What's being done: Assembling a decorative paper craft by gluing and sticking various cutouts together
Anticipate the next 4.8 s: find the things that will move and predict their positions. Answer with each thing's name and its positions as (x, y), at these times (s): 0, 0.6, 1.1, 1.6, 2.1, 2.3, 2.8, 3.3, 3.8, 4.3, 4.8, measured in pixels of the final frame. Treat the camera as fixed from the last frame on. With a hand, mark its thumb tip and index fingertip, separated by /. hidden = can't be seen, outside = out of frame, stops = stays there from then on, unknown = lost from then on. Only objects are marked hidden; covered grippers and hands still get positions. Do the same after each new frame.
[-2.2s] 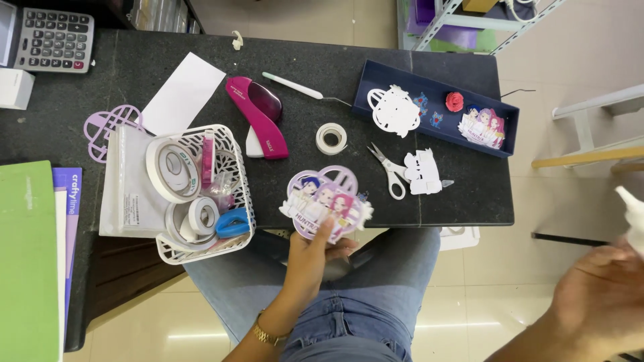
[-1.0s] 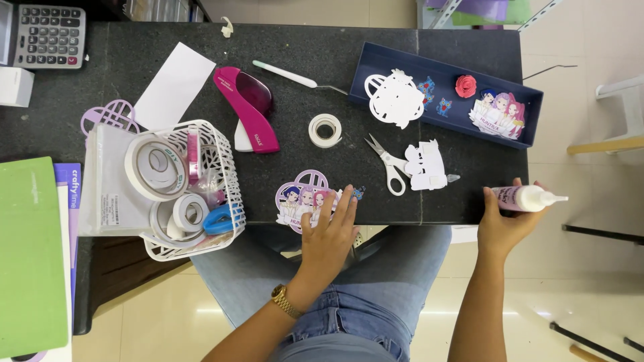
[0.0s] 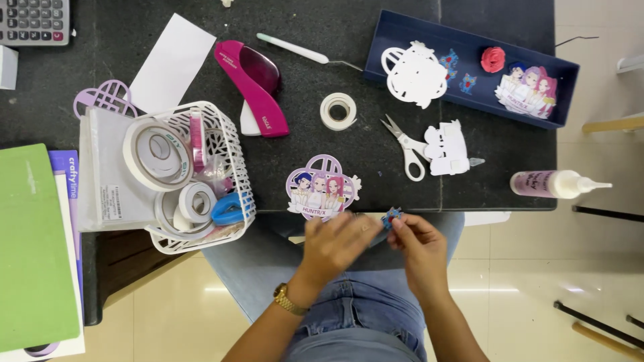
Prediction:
small blue cat cutout: (391, 217) (355, 188) stops
left hand: (368, 228)/(373, 219) (339, 188)/(340, 175) (339, 186)/(346, 175) (338, 187)/(347, 175) (338, 189)/(347, 177) (338, 190)/(347, 177) (338, 191)/(347, 178) (339, 191)/(349, 179) (339, 197)/(350, 182) (346, 204)/(354, 183) (349, 213)/(353, 190)
right hand: (395, 221)/(395, 221) (360, 192)/(361, 193) (358, 188)/(360, 192) (356, 190)/(359, 193) (355, 191)/(359, 194) (356, 192)/(359, 195) (351, 205)/(347, 189) (352, 203)/(349, 192) (354, 206)/(350, 191) (395, 221)/(396, 202) (415, 226)/(417, 211)

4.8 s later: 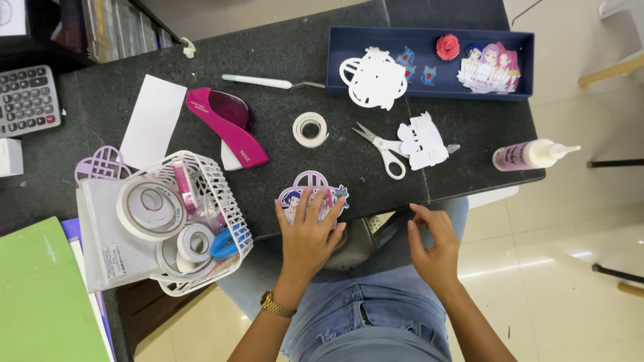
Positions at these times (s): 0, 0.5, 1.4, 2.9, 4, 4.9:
HUNTR/X character cutout with white back: (423, 142) (423, 142) (423, 142) (423, 142) (435, 158) (335, 260)
small blue cat cutout: (406, 57) (406, 57) (416, 52) (418, 48) (408, 57) (408, 57)
left hand: (345, 222)/(344, 199) (387, 103)/(400, 87) (412, 79)/(412, 62) (418, 69)/(421, 58) (348, 234)/(343, 223) (328, 289)/(308, 241)
right hand: (412, 221)/(411, 207) (461, 219)/(464, 206) (482, 223)/(485, 211) (485, 212)/(509, 204) (464, 172)/(466, 173) (340, 286)/(334, 255)

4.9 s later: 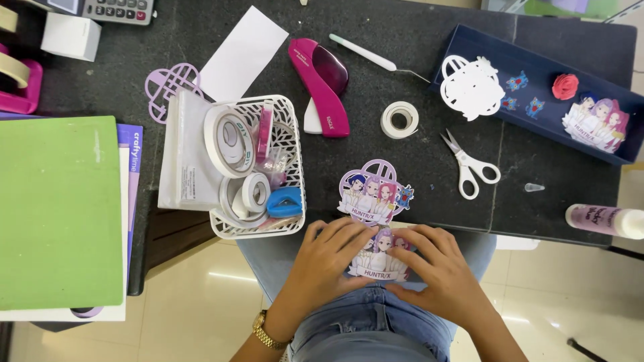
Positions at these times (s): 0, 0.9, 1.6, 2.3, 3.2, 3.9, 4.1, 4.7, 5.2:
HUNTR/X character cutout with white back: (380, 255) (387, 219) (384, 209) (378, 205) (378, 203) stops
left hand: (376, 282)/(375, 229) (346, 229)/(346, 202) (340, 201)/(352, 183) (336, 202)/(351, 183) (340, 198)/(349, 190) (341, 199)/(349, 192) (341, 198)/(349, 193) (342, 200)/(349, 192) (343, 204)/(356, 191)
right hand: (385, 283)/(392, 252) (387, 232)/(387, 203) (385, 216)/(380, 191) (381, 215)/(377, 188) stops

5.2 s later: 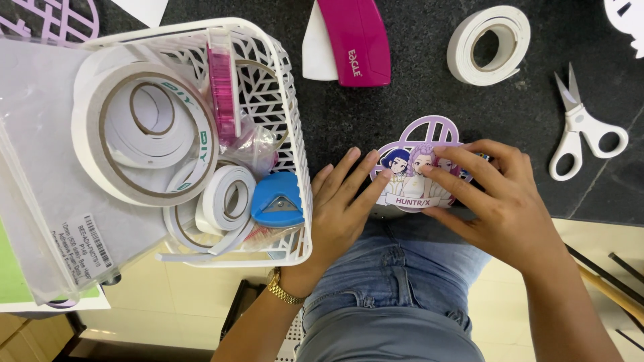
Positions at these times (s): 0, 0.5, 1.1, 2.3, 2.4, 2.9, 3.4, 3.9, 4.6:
left hand: (366, 193)/(388, 173) (390, 202)/(394, 170) (394, 205)/(393, 171) (394, 206)/(394, 172) (394, 206)/(394, 172) (395, 204)/(392, 171) (402, 208)/(399, 174) (395, 218)/(402, 189) (394, 222)/(401, 196)
right hand: (423, 204)/(426, 169) (423, 204)/(426, 168) (425, 203)/(425, 166) (477, 207)/(489, 202) (468, 210)/(479, 204) (465, 208)/(471, 202) (450, 216)/(452, 196) (424, 224)/(445, 187) (423, 225)/(450, 188)

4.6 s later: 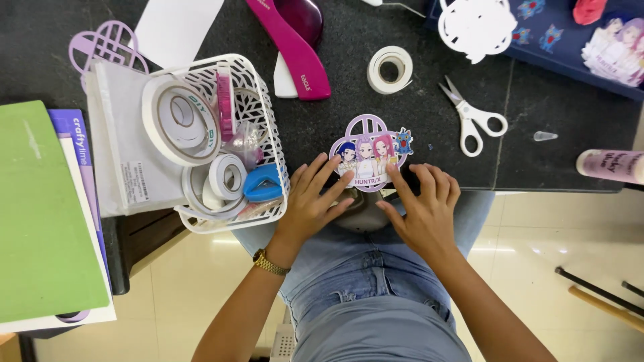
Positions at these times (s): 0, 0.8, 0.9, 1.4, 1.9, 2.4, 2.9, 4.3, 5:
small blue cat cutout: (530, 7) (530, 7) (530, 7) (530, 7) (530, 6) (570, 3) (461, 227) (515, 179) (515, 179)
small white foam tape roll: (389, 69) (389, 69) (389, 69) (389, 69) (389, 69) (389, 69) (389, 69) (426, 304) outside
white-handled scissors: (468, 114) (468, 114) (468, 114) (468, 114) (468, 114) (468, 114) (468, 114) (498, 163) outside
left hand: (354, 197)/(354, 172) (411, 198)/(391, 147) (414, 200)/(396, 146) (409, 208)/(395, 154) (345, 240)/(325, 209) (357, 229)/(345, 196) (462, 225)/(476, 203) (437, 332)/(450, 283) outside
right hand: (378, 200)/(390, 166) (429, 216)/(458, 189) (446, 220)/(475, 197) (563, 112)/(585, 96) (524, 6)/outside (577, 12)/(595, 7) (485, 245)/(484, 248) (485, 199)/(495, 167) outside

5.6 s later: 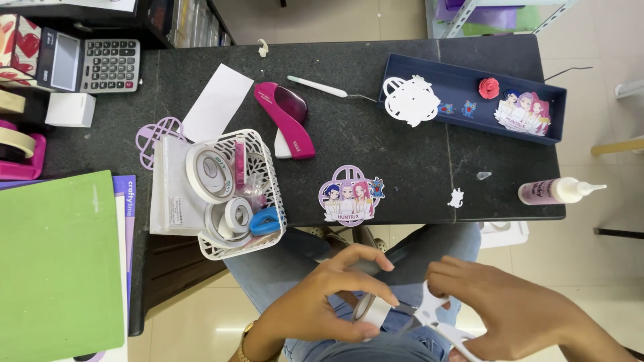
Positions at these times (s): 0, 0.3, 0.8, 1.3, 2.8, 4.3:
small blue cat cutout: (456, 198) (456, 198) (456, 198) (456, 198) (456, 198) (458, 231)
small white foam tape roll: (372, 312) (373, 310) (374, 315) (367, 302) (379, 174) (370, 151)
white-handled scissors: (430, 314) (427, 315) (433, 318) (442, 208) (412, 147) (412, 147)
small white piece of foam tape: hidden hidden hidden hidden (548, 217) (514, 223)
left hand: (377, 331)/(393, 304) (371, 327)/(394, 293) (375, 326)/(399, 303) (362, 319)/(362, 258) (381, 186)/(382, 155) (456, 239)/(463, 217)
right hand: (442, 355)/(456, 314) (445, 348)/(455, 300) (449, 361)/(460, 308) (455, 230)/(475, 212) (550, 227)/(551, 226) (465, 245)/(510, 229)

